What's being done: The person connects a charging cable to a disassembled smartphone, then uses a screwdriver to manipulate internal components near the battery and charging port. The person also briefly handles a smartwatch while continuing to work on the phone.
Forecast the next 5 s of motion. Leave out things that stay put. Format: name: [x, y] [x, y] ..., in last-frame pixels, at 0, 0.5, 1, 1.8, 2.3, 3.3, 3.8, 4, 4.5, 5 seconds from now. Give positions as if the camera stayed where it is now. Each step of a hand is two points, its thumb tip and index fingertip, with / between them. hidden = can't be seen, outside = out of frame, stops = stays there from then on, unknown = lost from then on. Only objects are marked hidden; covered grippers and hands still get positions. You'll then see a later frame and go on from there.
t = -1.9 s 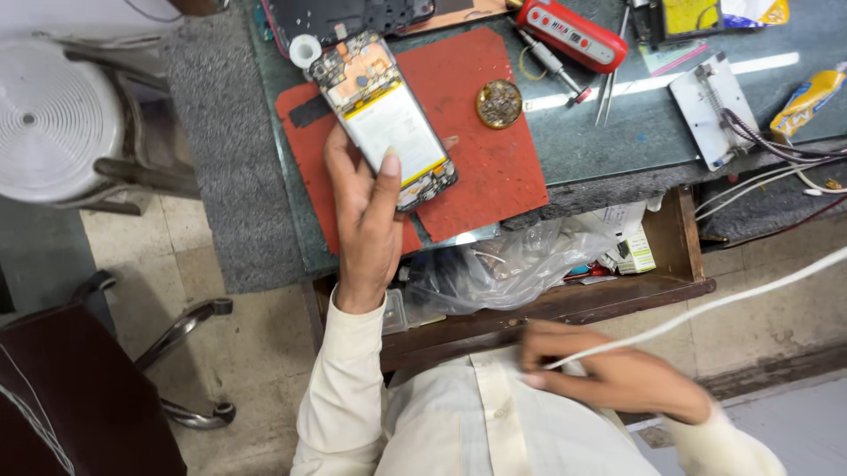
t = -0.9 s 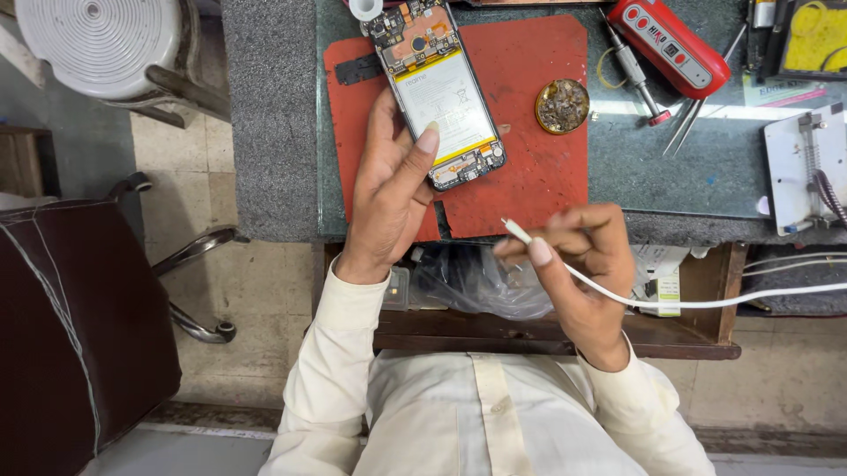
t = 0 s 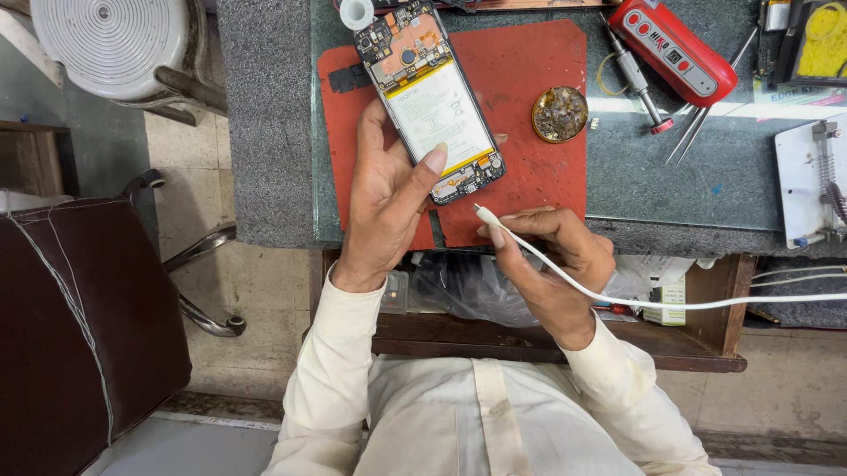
disassembled smartphone: [430, 103] [430, 108] [425, 119] [425, 122] [418, 137] [529, 93] [512, 110] [507, 111] [515, 109] [505, 108]
white charging cable: [648, 305] [646, 309] [648, 322] [646, 314] [655, 310] [726, 350] [727, 349] [721, 348] [760, 371] [787, 385]
left hand: [439, 154]/[407, 88] [440, 162]/[412, 95] [443, 173]/[412, 103] [450, 175]/[413, 104] [432, 183]/[400, 115] [489, 174]/[488, 100] [482, 180]/[478, 140] [478, 179]/[474, 140] [482, 170]/[477, 129] [477, 161]/[474, 120]
right hand: [496, 228]/[511, 223] [499, 219]/[511, 218] [516, 216]/[528, 215] [516, 214]/[527, 206] [483, 261]/[494, 237] [570, 204]/[580, 153] [562, 196]/[561, 147] [561, 197]/[559, 153] [568, 197]/[569, 148] [563, 197]/[562, 142]

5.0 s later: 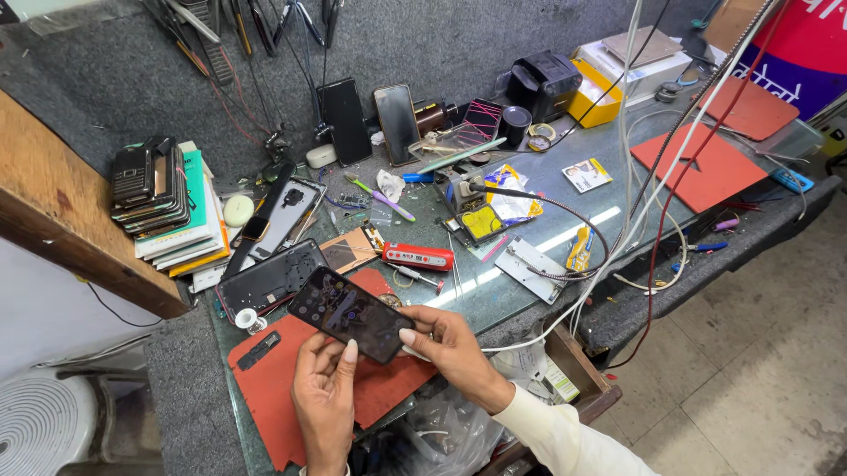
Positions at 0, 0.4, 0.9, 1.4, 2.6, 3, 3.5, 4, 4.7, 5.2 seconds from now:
disassembled smartphone: [352, 315] [351, 318] [353, 317] [351, 310] [350, 324] [339, 361] [335, 364] [335, 364] [338, 369] [330, 375]
white charging cable: [536, 340] [532, 342] [527, 339] [510, 333] [496, 326] [472, 311] stops
small black speaker cover: [258, 350] [258, 350] [258, 350] [258, 350] [258, 350] [255, 345] [259, 346] [395, 340] [394, 336] [379, 347]
left hand: [351, 347]/[340, 329] [351, 350]/[340, 331] [356, 348]/[347, 326] [349, 343]/[336, 317] [297, 358]/[260, 337] [244, 368]/[236, 347] [256, 363]/[247, 351] [381, 362]/[362, 338] [369, 382]/[338, 326] [371, 390]/[360, 370]
right hand: [403, 334]/[388, 313] [402, 337]/[389, 315] [405, 337]/[397, 315] [397, 333]/[386, 313] [397, 330]/[387, 311] [382, 347]/[357, 347] [404, 366]/[358, 357] [403, 344]/[393, 336] [406, 340]/[404, 319] [385, 343]/[378, 324]

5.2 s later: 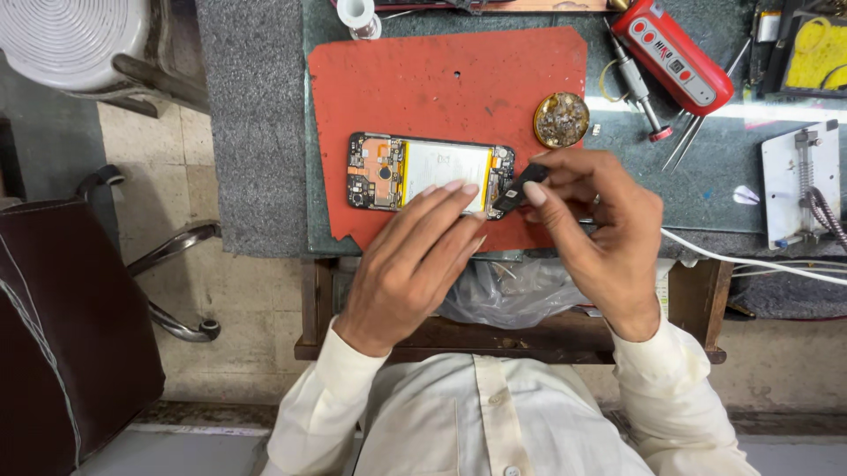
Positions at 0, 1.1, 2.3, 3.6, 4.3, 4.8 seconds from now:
small black speaker cover: [520, 188] [497, 180] hidden [504, 165] stops
silver screwdriver with red cap: [635, 85] [635, 85] [635, 85] [635, 85] [538, 67] outside
left hand: [475, 239]/[478, 208] [469, 237]/[486, 211] [506, 224]/[510, 147] [501, 231]/[496, 184] [490, 229]/[491, 184] [481, 224]/[483, 183]
right hand: [532, 188]/[541, 155] [501, 192]/[500, 149] [511, 199]/[508, 171] [645, 133]/[660, 116] [569, 70]/[561, 60] outside

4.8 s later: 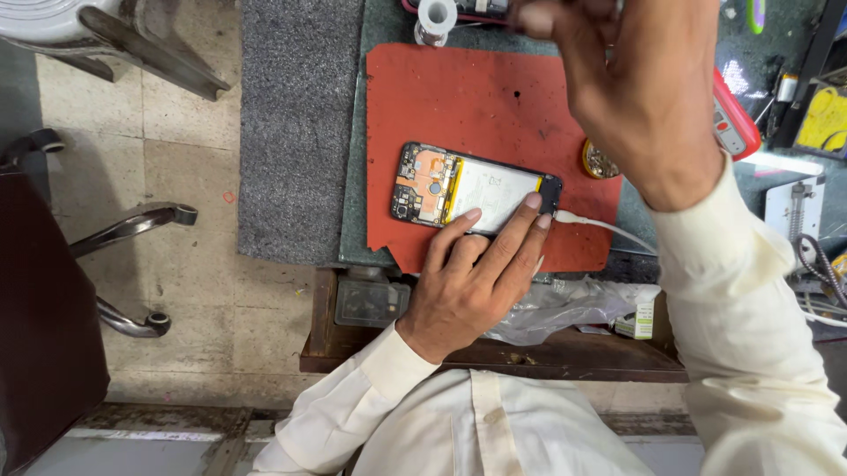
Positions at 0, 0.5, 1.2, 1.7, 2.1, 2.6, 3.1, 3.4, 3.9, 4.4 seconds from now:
silver screwdriver with red cap: [527, 16] [592, 77] [691, 171] [637, 213] [633, 210] [607, 175] [600, 188] [598, 180] [592, 187] [595, 187]
right hand: [566, 15]/[555, 10] outside [653, 162]/[759, 144] [620, 206]/[699, 198] [614, 205]/[690, 194] [612, 184]/[637, 139] [598, 197]/[621, 160] [610, 183]/[615, 150] [610, 191]/[608, 163] [589, 192]/[619, 163]

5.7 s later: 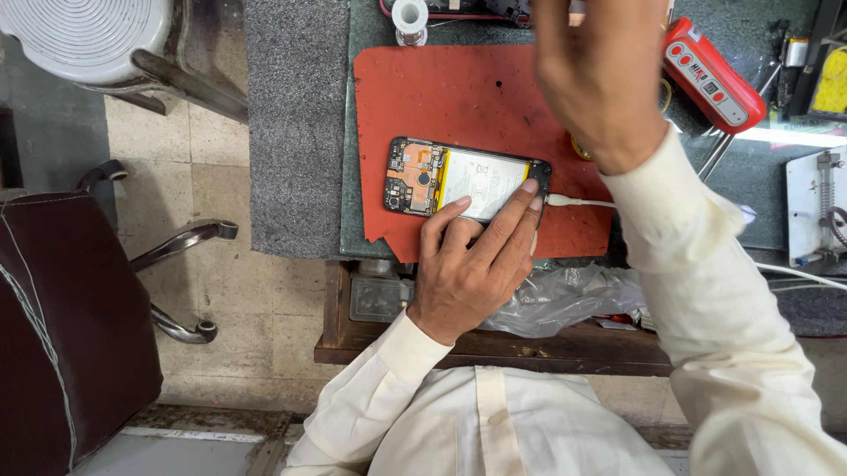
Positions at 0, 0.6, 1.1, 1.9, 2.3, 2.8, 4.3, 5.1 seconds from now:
silver screwdriver with red cap: hidden [649, 192] [633, 197] [631, 194] [630, 195] [632, 191] [583, 196] [597, 170]
left hand: [523, 237]/[533, 203] [529, 234]/[530, 214] [528, 232]/[530, 214] [527, 231]/[529, 214] [526, 231]/[527, 215] [526, 230]/[527, 214] [526, 229]/[528, 221] [531, 231]/[535, 218]
right hand: outside [630, 185]/[714, 171] [618, 195]/[696, 176] [614, 191]/[690, 174] [616, 191]/[692, 176] [612, 185]/[689, 174] [603, 198]/[600, 180] [599, 192]/[588, 171]

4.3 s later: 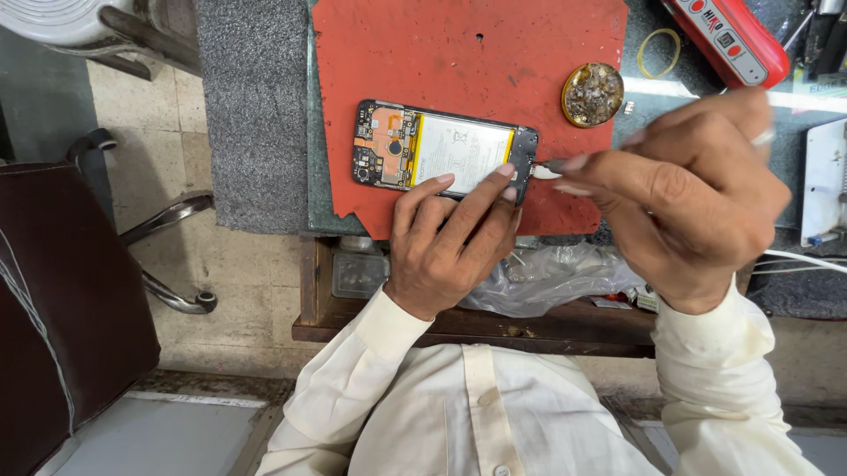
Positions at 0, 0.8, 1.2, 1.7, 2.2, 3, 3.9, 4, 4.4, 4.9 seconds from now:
silver screwdriver with red cap: [559, 167] [572, 135] [580, 116] hidden hidden [593, 192] [589, 193] [589, 192] [549, 213] hidden
left hand: [505, 205]/[506, 195] [512, 207]/[513, 192] [515, 210]/[500, 196] [511, 213]/[492, 195] [505, 212]/[487, 197] [477, 206]/[489, 183] [478, 206]/[491, 184] [478, 206]/[491, 182] [482, 202]/[492, 181] [491, 210]/[495, 183]
right hand: [584, 168]/[576, 148] [578, 161]/[558, 137] [552, 128]/[605, 52] unknown

